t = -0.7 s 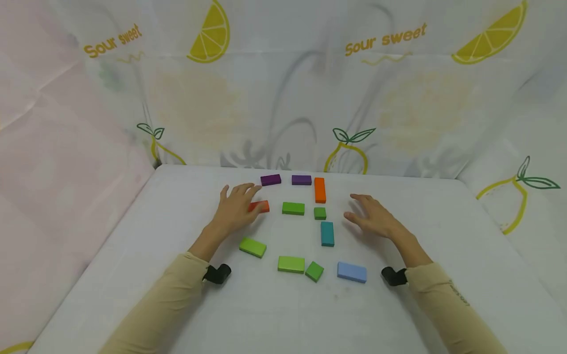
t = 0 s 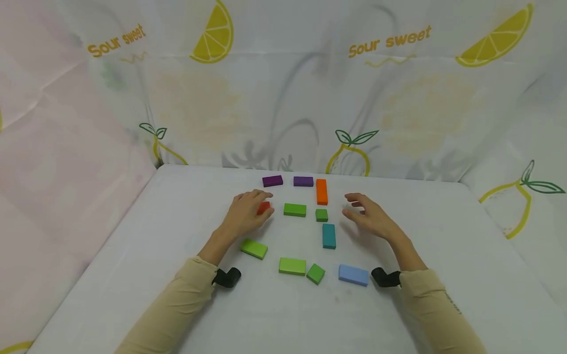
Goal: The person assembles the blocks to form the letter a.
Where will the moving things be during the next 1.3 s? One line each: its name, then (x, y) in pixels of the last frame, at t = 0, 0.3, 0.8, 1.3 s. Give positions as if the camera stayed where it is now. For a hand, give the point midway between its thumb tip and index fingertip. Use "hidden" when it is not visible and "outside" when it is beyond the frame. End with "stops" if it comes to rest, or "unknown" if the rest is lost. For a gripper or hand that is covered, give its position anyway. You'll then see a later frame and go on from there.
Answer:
left hand: (267, 203) (273, 203) (287, 203) (303, 206)
right hand: (340, 204) (337, 203) (339, 195) (333, 189)

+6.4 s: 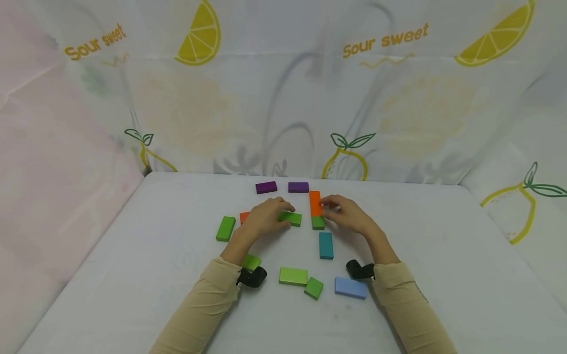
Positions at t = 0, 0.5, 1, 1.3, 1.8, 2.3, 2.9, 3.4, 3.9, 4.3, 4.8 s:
right hand: (317, 209) (324, 226) stops

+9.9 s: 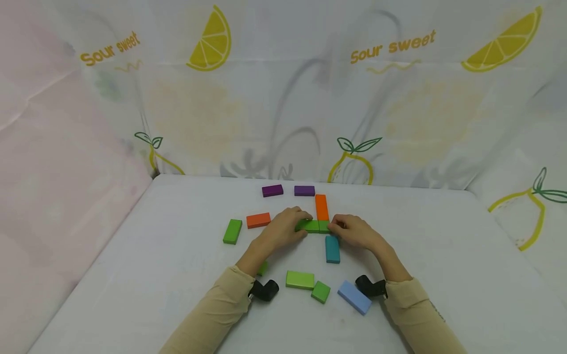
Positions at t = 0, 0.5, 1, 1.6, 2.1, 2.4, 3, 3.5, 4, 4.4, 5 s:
left hand: (305, 227) (303, 224) (284, 215) (262, 220) (260, 220) (263, 221) (265, 222) stops

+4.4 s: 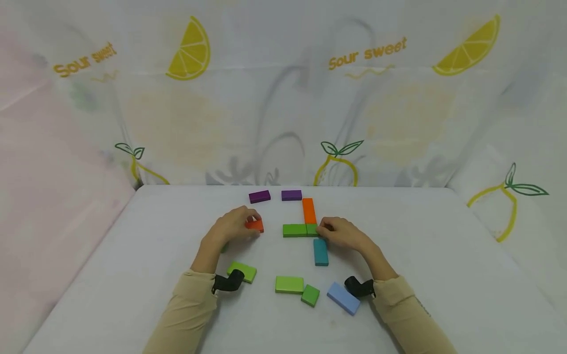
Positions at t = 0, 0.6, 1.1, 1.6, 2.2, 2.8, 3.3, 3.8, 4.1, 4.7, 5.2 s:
red-orange rectangular block: (255, 225) (255, 225) (256, 226) (258, 225) (260, 225) (260, 226) (260, 229) (263, 229) stops
left hand: (254, 229) (255, 228) (256, 229) (257, 228) (260, 229) (259, 230) (260, 232) (263, 232) stops

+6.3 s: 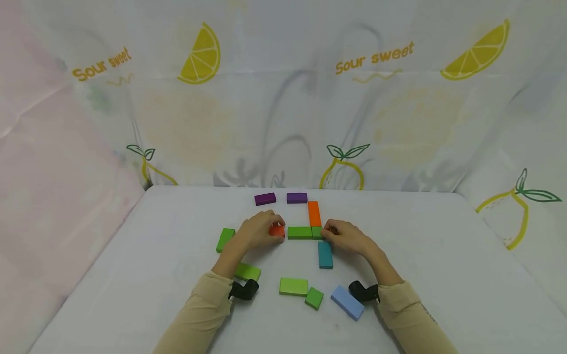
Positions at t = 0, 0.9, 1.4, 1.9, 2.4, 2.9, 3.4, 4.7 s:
left hand: (279, 234) (279, 234) (280, 234) (281, 234) (284, 235) (283, 235) (285, 232) (290, 205)
right hand: (319, 236) (320, 236) (319, 235) (319, 235) (319, 235) (318, 236) (321, 235) (314, 225)

